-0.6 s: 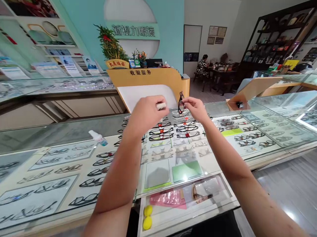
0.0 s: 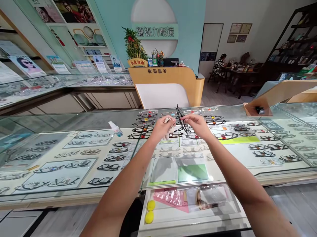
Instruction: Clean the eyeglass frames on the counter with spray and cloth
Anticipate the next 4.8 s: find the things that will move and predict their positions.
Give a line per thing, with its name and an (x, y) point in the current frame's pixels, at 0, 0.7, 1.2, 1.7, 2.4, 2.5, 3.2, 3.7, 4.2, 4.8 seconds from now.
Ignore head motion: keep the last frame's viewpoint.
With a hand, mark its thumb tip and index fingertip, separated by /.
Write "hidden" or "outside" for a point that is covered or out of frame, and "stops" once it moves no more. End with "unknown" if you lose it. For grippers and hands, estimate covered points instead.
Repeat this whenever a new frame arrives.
beige cleaning cloth: (167, 124) (164, 125) (165, 124) (158, 119) (173, 130) (173, 129) (165, 133) stops
black round eyeglasses: (182, 118) (178, 120) (181, 120) (182, 123) (187, 115) (189, 113) (199, 107) stops
left hand: (177, 120)/(174, 123) (182, 122)/(175, 123) (179, 121)/(176, 122) (161, 115)/(163, 113) (182, 127)/(182, 124) (181, 126)/(181, 124) (168, 127)/(168, 121) (161, 119)/(157, 114) (116, 120)/(100, 121) (121, 122)/(112, 121)
right hand: (184, 120)/(181, 121) (182, 119)/(182, 119) (183, 120)/(184, 121) (183, 123)/(185, 125) (189, 114)/(191, 117) (191, 113)/(192, 116) (200, 107)/(200, 109) (200, 107)/(199, 110) stops

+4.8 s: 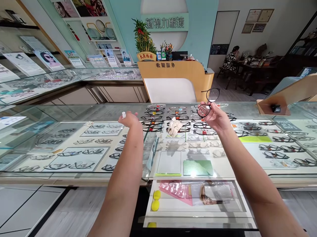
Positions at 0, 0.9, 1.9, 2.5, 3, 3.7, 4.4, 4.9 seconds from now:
black round eyeglasses: (209, 103) (203, 106) (185, 117) (193, 112) (198, 109) stops
small spray bottle: (125, 118) (175, 114) (179, 115) (183, 120) (152, 118) (126, 117) (130, 119) (130, 119)
left hand: (131, 114)/(123, 112) (175, 103)/(174, 107) (183, 112)/(180, 118) (189, 119)/(184, 122) unknown
right hand: (210, 103)/(209, 105) (205, 107)/(204, 109) (187, 119)/(191, 121) (195, 111)/(197, 114) (201, 108)/(200, 111) (201, 107)/(201, 110) stops

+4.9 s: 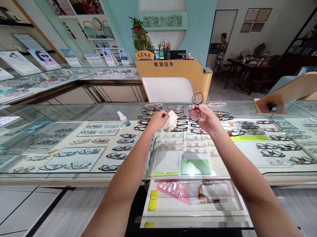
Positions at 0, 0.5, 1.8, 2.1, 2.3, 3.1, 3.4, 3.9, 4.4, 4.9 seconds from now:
beige cleaning cloth: (170, 121) (182, 112) (188, 117) (183, 118) (183, 119) (189, 119) (186, 116) (187, 119) stops
black round eyeglasses: (197, 107) (198, 106) (191, 109) (187, 111) (187, 111) (190, 110) stops
left hand: (168, 117)/(166, 119) (178, 109)/(176, 109) (194, 121)/(190, 117) (194, 118)/(189, 117) (189, 114)/(186, 121) (192, 117)/(186, 116) (189, 115)/(181, 110) (193, 119)/(187, 114) (190, 116)/(193, 117) (193, 120)/(191, 117)
right hand: (198, 106)/(199, 109) (199, 104)/(200, 108) (192, 109)/(192, 111) (188, 111)/(188, 114) (187, 111)/(188, 116) (191, 109)/(191, 113) stops

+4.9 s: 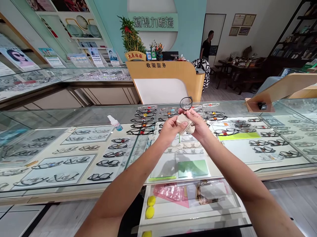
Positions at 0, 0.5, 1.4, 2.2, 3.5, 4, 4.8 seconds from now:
beige cleaning cloth: (184, 123) (183, 123) (171, 115) (175, 116) (173, 117) (176, 119) (176, 119)
black round eyeglasses: (185, 111) (184, 111) hidden (181, 118) (177, 123) (182, 125) (181, 123)
left hand: (189, 122)/(187, 119) (190, 121)/(187, 118) (165, 106)/(171, 104) (173, 110)/(177, 107) (178, 114)/(175, 117) (181, 122)/(177, 118) (180, 121)/(176, 120)

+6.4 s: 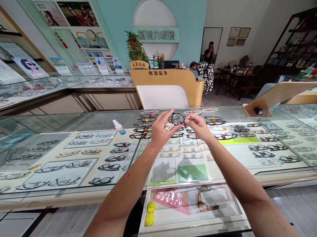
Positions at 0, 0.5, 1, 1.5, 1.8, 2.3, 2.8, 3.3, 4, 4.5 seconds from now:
beige cleaning cloth: (169, 126) (154, 99) (148, 91) (150, 89) (151, 90) (151, 90) (151, 90) (148, 88) (151, 87) (152, 90)
black round eyeglasses: (177, 119) (179, 87) (179, 74) (185, 72) (186, 71) (182, 73) (183, 74) (182, 72) (177, 69) (179, 71)
left hand: (183, 126)/(175, 111) (177, 96)/(158, 77) (174, 86)/(152, 66) (175, 86)/(162, 68) (176, 83)/(161, 68) (174, 84)/(159, 69) (177, 85)/(160, 70) (175, 83)/(159, 69) (173, 82)/(157, 65) (174, 89)/(150, 66)
right hand: (184, 119)/(186, 125) (190, 103)/(198, 88) (194, 90)/(202, 73) (201, 85)/(205, 70) (201, 83)/(208, 70) (197, 87)/(200, 77) (195, 89)/(197, 80) (196, 85)/(200, 73) (192, 86)/(200, 55) (194, 85)/(198, 60)

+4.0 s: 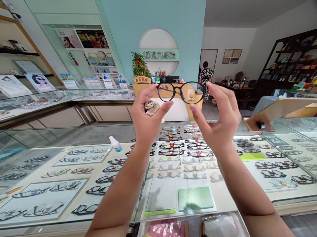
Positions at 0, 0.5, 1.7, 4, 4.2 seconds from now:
left hand: (175, 102)/(159, 86) (175, 109)/(152, 87) (171, 104)/(153, 86) unknown
right hand: (194, 107)/(201, 79) (196, 105)/(200, 83) (199, 101)/(195, 90) (202, 103)/(197, 82) (202, 103)/(198, 82)

